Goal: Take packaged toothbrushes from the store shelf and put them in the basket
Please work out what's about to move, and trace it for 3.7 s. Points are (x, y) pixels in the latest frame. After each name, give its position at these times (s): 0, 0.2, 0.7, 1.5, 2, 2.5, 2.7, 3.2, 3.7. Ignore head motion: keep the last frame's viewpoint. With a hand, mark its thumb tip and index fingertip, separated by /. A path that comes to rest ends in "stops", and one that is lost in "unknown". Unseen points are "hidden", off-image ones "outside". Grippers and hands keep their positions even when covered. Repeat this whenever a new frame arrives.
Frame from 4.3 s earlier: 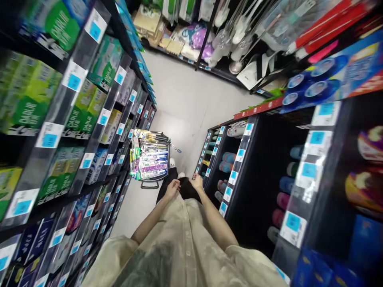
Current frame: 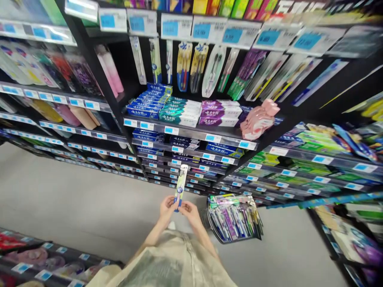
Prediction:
green and white single toothbrush pack: (180, 188) (183, 190) (188, 189) (155, 132) (155, 135) (189, 191) (177, 176) (158, 166) (146, 108)
left hand: (179, 202)/(175, 198) (179, 200)/(176, 198) (187, 201)/(184, 195) (158, 147)/(153, 145) (160, 150)/(155, 147) (182, 200)/(182, 201) (175, 190)/(174, 190) (162, 177)/(161, 179) (137, 125)/(142, 122)
right hand: (178, 208)/(179, 205) (176, 206)/(177, 203) (185, 201)/(182, 201) (177, 216)/(177, 217) (179, 218)/(178, 214) (183, 201)/(181, 200) (179, 195)/(178, 193) (159, 161)/(160, 159) (142, 101)/(143, 101)

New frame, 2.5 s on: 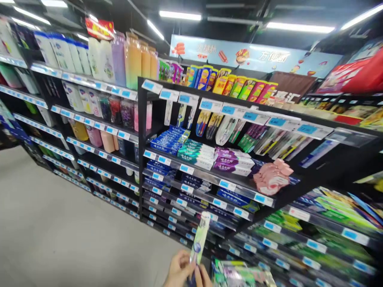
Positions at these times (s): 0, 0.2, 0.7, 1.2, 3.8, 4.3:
green and white single toothbrush pack: (199, 243) (188, 219) (170, 202) (174, 145) hidden hidden
left hand: (192, 256)/(189, 256) (186, 238)/(182, 238) (172, 216)/(169, 219) (160, 157)/(164, 155) (159, 197)/(160, 196) (207, 277)/(203, 271)
right hand: (192, 257)/(188, 254) (189, 247)/(185, 243) (173, 197)/(173, 194) (171, 139)/(171, 138) (191, 257)/(190, 266) outside

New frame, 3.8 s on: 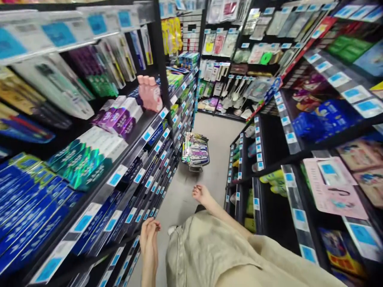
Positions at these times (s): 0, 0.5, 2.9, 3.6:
left hand: (155, 222)/(152, 219) (209, 175)/(204, 176) (231, 139)/(235, 143) (229, 137)/(232, 141)
right hand: (195, 183)/(199, 184) (223, 154)/(225, 156) (206, 140)/(205, 139) unknown

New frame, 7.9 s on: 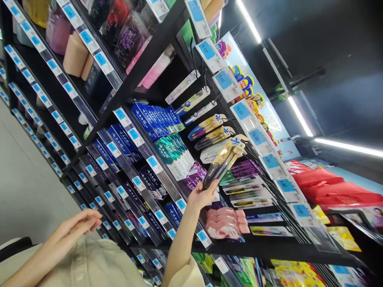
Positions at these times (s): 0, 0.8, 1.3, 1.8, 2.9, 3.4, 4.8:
gold and black twin toothbrush pack: (223, 162) (213, 141) (216, 137) (216, 137) hidden hidden hidden
right hand: (217, 178)/(209, 182) (212, 146)/(206, 149) (197, 156)/(197, 156) (103, 278)/(100, 276) outside outside outside

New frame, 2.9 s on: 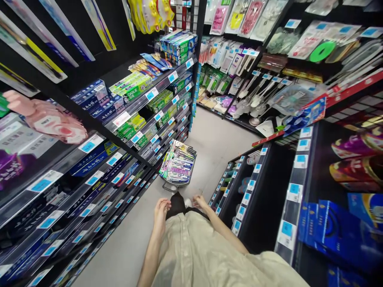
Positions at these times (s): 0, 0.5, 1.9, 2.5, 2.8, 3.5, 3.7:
gold and black twin toothbrush pack: hidden hidden (186, 148) (190, 149) (191, 146) (199, 141) (201, 143)
left hand: (167, 200)/(167, 200) (170, 168)/(170, 168) (203, 151)/(205, 151) (187, 148)/(190, 145) (186, 148)/(190, 145) (189, 145)/(191, 142) (193, 144)/(192, 144)
right hand: (191, 197)/(194, 197) (204, 183)/(205, 184) (199, 152)/(197, 150) (196, 154)/(195, 153) (198, 150)/(196, 151) (209, 145)/(209, 147) (210, 147)/(211, 150)

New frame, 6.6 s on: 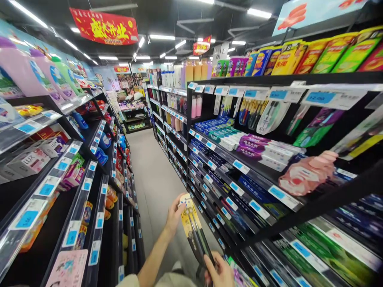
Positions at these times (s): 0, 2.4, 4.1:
gold and black twin toothbrush pack: (195, 230) (240, 114) (244, 107)

